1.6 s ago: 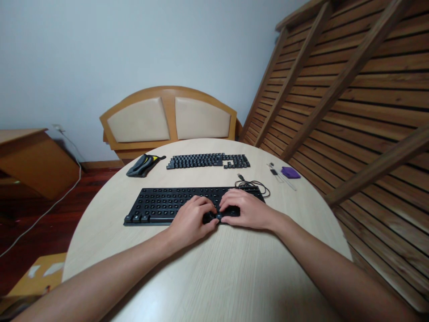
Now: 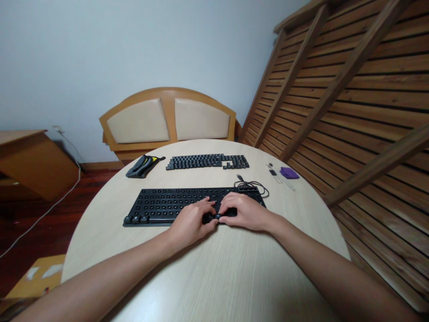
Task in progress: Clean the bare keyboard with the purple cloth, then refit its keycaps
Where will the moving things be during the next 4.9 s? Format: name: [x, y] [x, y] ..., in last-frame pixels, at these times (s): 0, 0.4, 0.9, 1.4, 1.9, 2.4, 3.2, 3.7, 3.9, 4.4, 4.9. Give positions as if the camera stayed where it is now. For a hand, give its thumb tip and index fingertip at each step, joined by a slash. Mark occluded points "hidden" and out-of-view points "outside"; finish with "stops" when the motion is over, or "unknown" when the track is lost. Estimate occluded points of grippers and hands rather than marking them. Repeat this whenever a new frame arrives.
black keycap: [225, 167] [225, 167] [225, 167] [225, 167] [225, 167] [225, 167] [225, 167] [224, 167] [223, 168] [228, 179] [225, 201]
right hand: [220, 221]/[219, 217] [221, 220]/[219, 218] [220, 220]/[219, 218] [220, 220]/[219, 218] [221, 220]/[219, 218] [221, 222]/[219, 217] [230, 174]/[229, 171] [225, 170]/[225, 166] [224, 170]/[224, 168] [230, 181]/[228, 179] [228, 205]/[224, 202]

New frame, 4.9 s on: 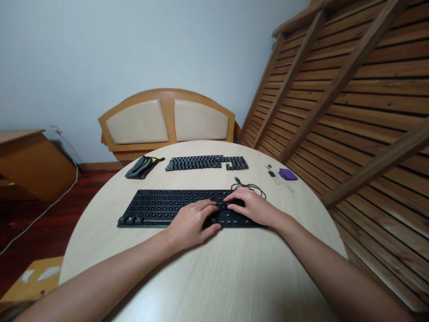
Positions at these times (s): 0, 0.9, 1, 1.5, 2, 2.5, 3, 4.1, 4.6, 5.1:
black keycap: [225, 202] [218, 213] [217, 212] [211, 214] [211, 217] [214, 219] stops
left hand: [219, 226]/[219, 213] [215, 217]/[216, 212] [215, 217]/[216, 213] [209, 218]/[211, 214] [210, 221]/[211, 217] [212, 223]/[213, 218] [212, 220]/[213, 218] [213, 223]/[213, 220] stops
right hand: [228, 207]/[224, 203] [220, 215]/[216, 212] [219, 216]/[217, 213] [223, 215]/[218, 209] [223, 212]/[218, 209] [220, 221]/[216, 214] [217, 222]/[214, 217] [217, 223]/[214, 220] stops

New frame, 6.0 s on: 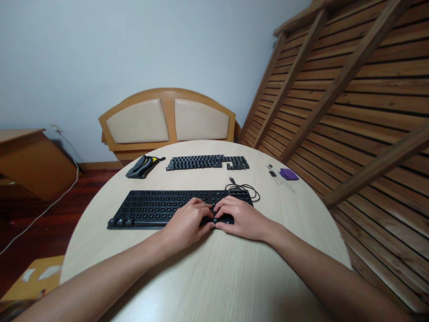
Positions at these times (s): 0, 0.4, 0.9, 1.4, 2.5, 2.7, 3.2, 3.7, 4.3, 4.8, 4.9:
black keycap: [229, 168] [229, 168] [229, 168] [229, 168] [229, 168] [229, 168] [229, 168] [229, 168] [228, 168] [222, 177] [222, 187]
left hand: [213, 224]/[214, 220] [214, 225]/[213, 220] [214, 225]/[212, 221] [216, 225]/[212, 221] [214, 224]/[212, 222] [213, 224]/[211, 222] [213, 224]/[212, 222] [213, 227]/[211, 220] [214, 228]/[216, 203] stops
right hand: [217, 225]/[216, 222] [217, 225]/[216, 222] [216, 225]/[214, 223] [217, 224]/[212, 222] [216, 224]/[210, 222] [216, 224]/[210, 222] [217, 224]/[212, 222] [230, 186]/[227, 187] [230, 171]/[229, 167] [223, 180]/[223, 177] [223, 189]/[223, 186]

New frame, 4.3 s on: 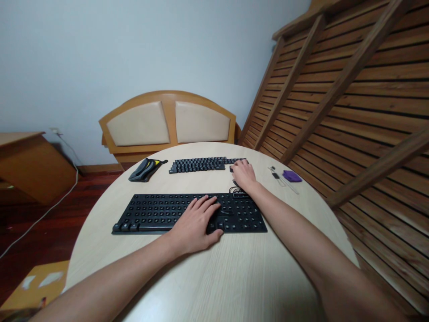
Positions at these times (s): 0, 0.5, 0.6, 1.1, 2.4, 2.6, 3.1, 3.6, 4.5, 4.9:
black keycap: [232, 171] [226, 180] [227, 190] [228, 216] [227, 216] [226, 216] [227, 218] [224, 220] [224, 222] [226, 223]
left hand: [221, 233]/[222, 206] [219, 234]/[219, 205] [222, 232]/[219, 205] [223, 222]/[226, 212] [222, 223]/[223, 220] [222, 223]/[223, 220] [222, 220]/[222, 220] [222, 221]/[221, 220] [223, 226]/[223, 222] [224, 226]/[224, 223]
right hand: [233, 173]/[232, 170] [228, 183]/[227, 180] [228, 192]/[227, 189] [229, 219]/[224, 215] [230, 213]/[230, 218] [231, 213]/[229, 217] [233, 219]/[227, 221] [244, 226]/[235, 228] [233, 225]/[233, 227] [228, 226]/[224, 221]

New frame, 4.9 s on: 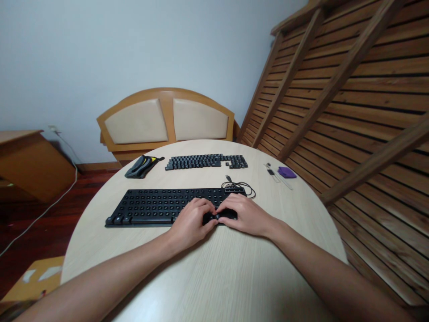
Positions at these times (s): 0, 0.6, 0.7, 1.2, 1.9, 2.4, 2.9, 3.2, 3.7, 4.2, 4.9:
black keycap: [231, 167] [231, 167] [231, 167] [231, 167] [231, 167] [231, 167] [231, 167] [231, 167] [230, 166] [237, 171] [225, 200]
left hand: [216, 220]/[217, 217] [215, 221]/[216, 217] [214, 221]/[216, 217] [215, 221]/[217, 216] [214, 221]/[216, 218] [215, 222]/[215, 217] [214, 222]/[214, 218] [214, 222]/[214, 218] [214, 222]/[214, 218] [214, 221]/[214, 218] [208, 223]/[208, 218]
right hand: [220, 220]/[217, 215] [219, 221]/[218, 218] [219, 221]/[218, 219] [219, 221]/[218, 219] [219, 221]/[218, 218] [219, 221]/[218, 219] [232, 178]/[231, 178] [233, 171]/[231, 165] [230, 170]/[229, 167] [238, 173]/[238, 171] [227, 204]/[224, 200]

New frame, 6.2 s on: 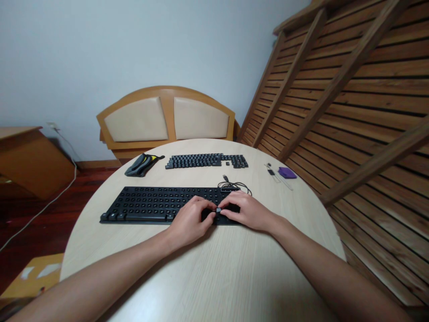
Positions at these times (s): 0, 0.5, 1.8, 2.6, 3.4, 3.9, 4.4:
right hand: [222, 213]/[218, 211] [221, 212]/[220, 210] [220, 221]/[219, 217] stops

